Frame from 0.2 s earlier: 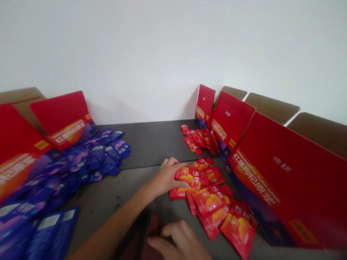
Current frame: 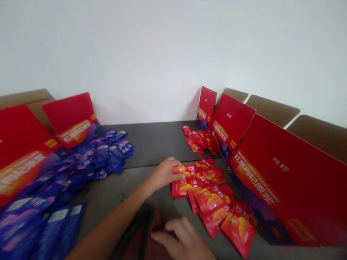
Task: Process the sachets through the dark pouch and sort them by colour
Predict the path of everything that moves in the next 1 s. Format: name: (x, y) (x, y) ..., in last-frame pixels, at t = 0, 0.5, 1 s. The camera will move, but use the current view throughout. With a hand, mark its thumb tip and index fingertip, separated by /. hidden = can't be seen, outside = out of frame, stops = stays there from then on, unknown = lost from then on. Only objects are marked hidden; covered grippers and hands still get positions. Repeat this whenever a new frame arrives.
maroon cloth pouch with black trim: (146, 237) (171, 219) (192, 227)
red sachet: (184, 172) (159, 179) (155, 241)
left hand: (186, 178)/(183, 170) (160, 168)/(155, 174) (151, 234)/(143, 257)
right hand: outside/(152, 236) (185, 233)/(173, 218) (198, 215)/(192, 202)

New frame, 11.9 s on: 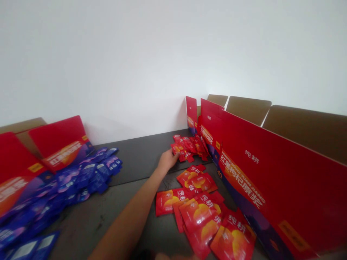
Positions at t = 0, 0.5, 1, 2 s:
red sachet: (168, 201) (168, 201) (168, 201) (115, 231)
left hand: (180, 152)/(177, 153) (173, 150)/(171, 150) (168, 159)/(169, 165) (116, 238)/(110, 254)

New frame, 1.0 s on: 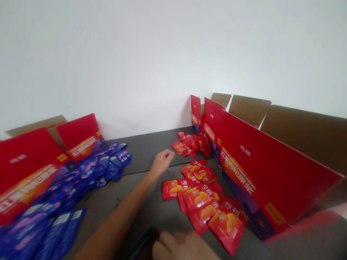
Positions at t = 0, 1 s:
red sachet: (173, 189) (130, 210)
left hand: (173, 154)/(173, 159) (132, 212)/(128, 225)

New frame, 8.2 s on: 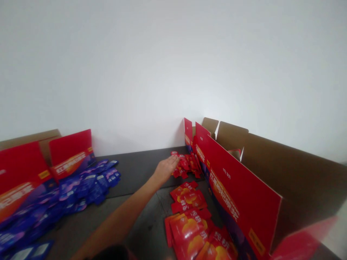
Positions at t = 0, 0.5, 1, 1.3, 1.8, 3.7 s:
maroon cloth pouch with black trim: hidden hidden outside outside outside (143, 234)
red sachet: (187, 226) (187, 226) (187, 226) (187, 226) (184, 227) outside
left hand: (173, 166)/(179, 159) (176, 182)/(180, 173) (161, 186)/(163, 187) (177, 219)/(176, 210) (181, 229)/(178, 218) outside

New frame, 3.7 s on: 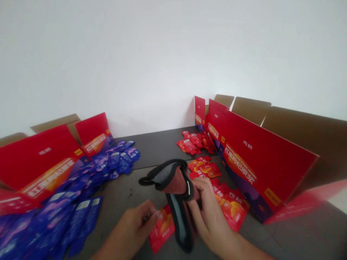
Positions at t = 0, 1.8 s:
maroon cloth pouch with black trim: (175, 191) (156, 213)
red sachet: (162, 227) outside
left hand: (161, 212)/(155, 224) outside
right hand: (192, 198)/(187, 188) (169, 216)/(159, 207)

